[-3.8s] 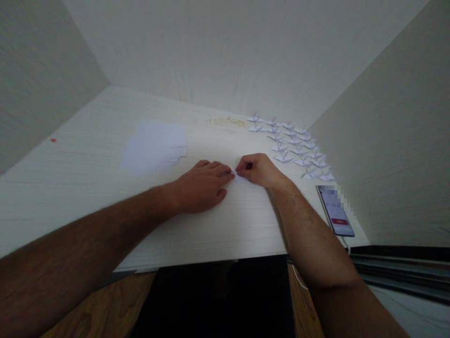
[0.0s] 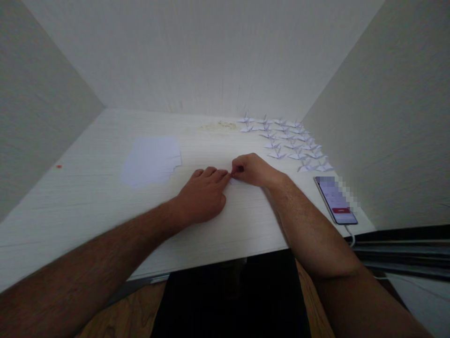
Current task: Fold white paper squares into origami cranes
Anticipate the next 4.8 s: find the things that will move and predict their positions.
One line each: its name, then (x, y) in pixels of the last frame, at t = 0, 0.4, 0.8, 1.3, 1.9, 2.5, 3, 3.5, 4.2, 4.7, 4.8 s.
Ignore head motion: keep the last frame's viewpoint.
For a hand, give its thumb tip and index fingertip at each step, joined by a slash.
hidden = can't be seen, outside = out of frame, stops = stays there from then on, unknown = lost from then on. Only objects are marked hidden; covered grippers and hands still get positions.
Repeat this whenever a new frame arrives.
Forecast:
small folded white paper square: (232, 175) (233, 176) (233, 178) (234, 179) (234, 178) (235, 180) (233, 177) (233, 175) (232, 163) (228, 165) (229, 165)
left hand: (222, 193)/(231, 176) (223, 193)/(232, 175) (223, 192)/(231, 175) (223, 192)/(230, 174) (223, 189)/(230, 174) (225, 189)/(229, 172) (227, 174)/(224, 177) (227, 175)/(226, 171) (231, 165)/(228, 168) (227, 163)/(226, 160) (226, 163)/(224, 160)
right hand: (236, 175)/(235, 176) (235, 174)/(235, 177) (235, 180)/(238, 180) (242, 183)/(236, 179) (240, 180)/(239, 185) (242, 183)/(240, 185) (240, 176)/(241, 182) (237, 163)/(235, 165) (230, 164)/(236, 169) (230, 161)/(232, 161) (229, 163)/(229, 162)

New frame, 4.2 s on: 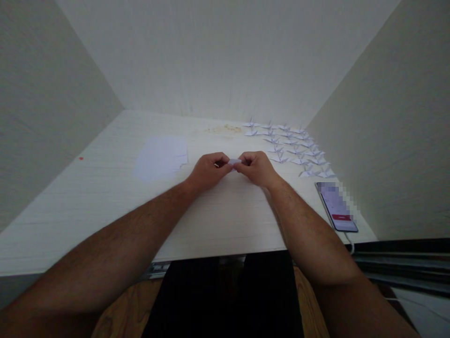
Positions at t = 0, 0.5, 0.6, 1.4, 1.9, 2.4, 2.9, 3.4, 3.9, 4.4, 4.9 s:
left hand: (234, 165)/(230, 168) (230, 163)/(229, 161) (229, 163)/(227, 160) (230, 163)/(228, 159) (229, 158)/(229, 153) (231, 156)/(228, 158) (232, 157)/(231, 155) (229, 158)/(229, 158) (229, 158)/(229, 159) (232, 159)/(230, 162) (229, 154)/(229, 152)
right hand: (233, 165)/(238, 169) (233, 162)/(234, 162) (232, 163)/(232, 163) (232, 161)/(235, 160) (234, 159)/(236, 159) (234, 160)/(234, 153) (232, 157)/(232, 157) (232, 159)/(232, 160) (233, 158)/(234, 161) (234, 160)/(236, 165) (233, 157)/(234, 152)

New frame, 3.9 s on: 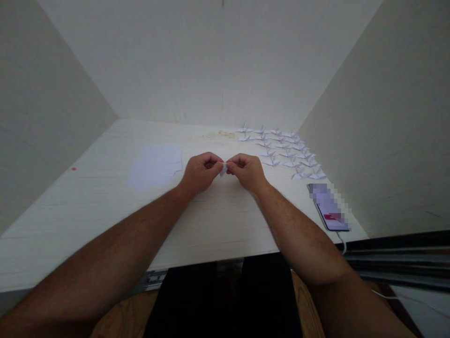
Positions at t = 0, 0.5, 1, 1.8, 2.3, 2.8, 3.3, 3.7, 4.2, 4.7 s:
left hand: (223, 165)/(223, 165) (226, 165)/(224, 168) (223, 161)/(223, 159) (226, 162)/(222, 160) (226, 164)/(222, 160) (226, 164)/(222, 160) (227, 164)/(224, 160) (230, 169)/(229, 161) stops

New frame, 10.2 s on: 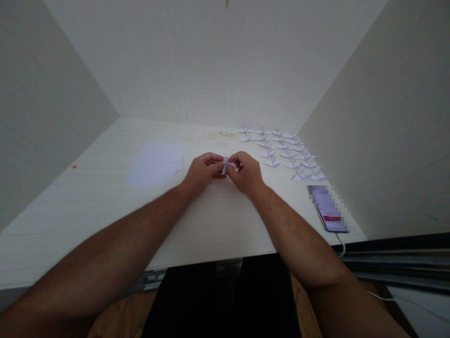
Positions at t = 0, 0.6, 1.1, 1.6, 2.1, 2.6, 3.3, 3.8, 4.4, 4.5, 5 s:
right hand: (228, 166)/(229, 164) (229, 162)/(229, 165) (230, 161)/(231, 165) (233, 158)/(234, 164) (232, 163)/(232, 164) stops

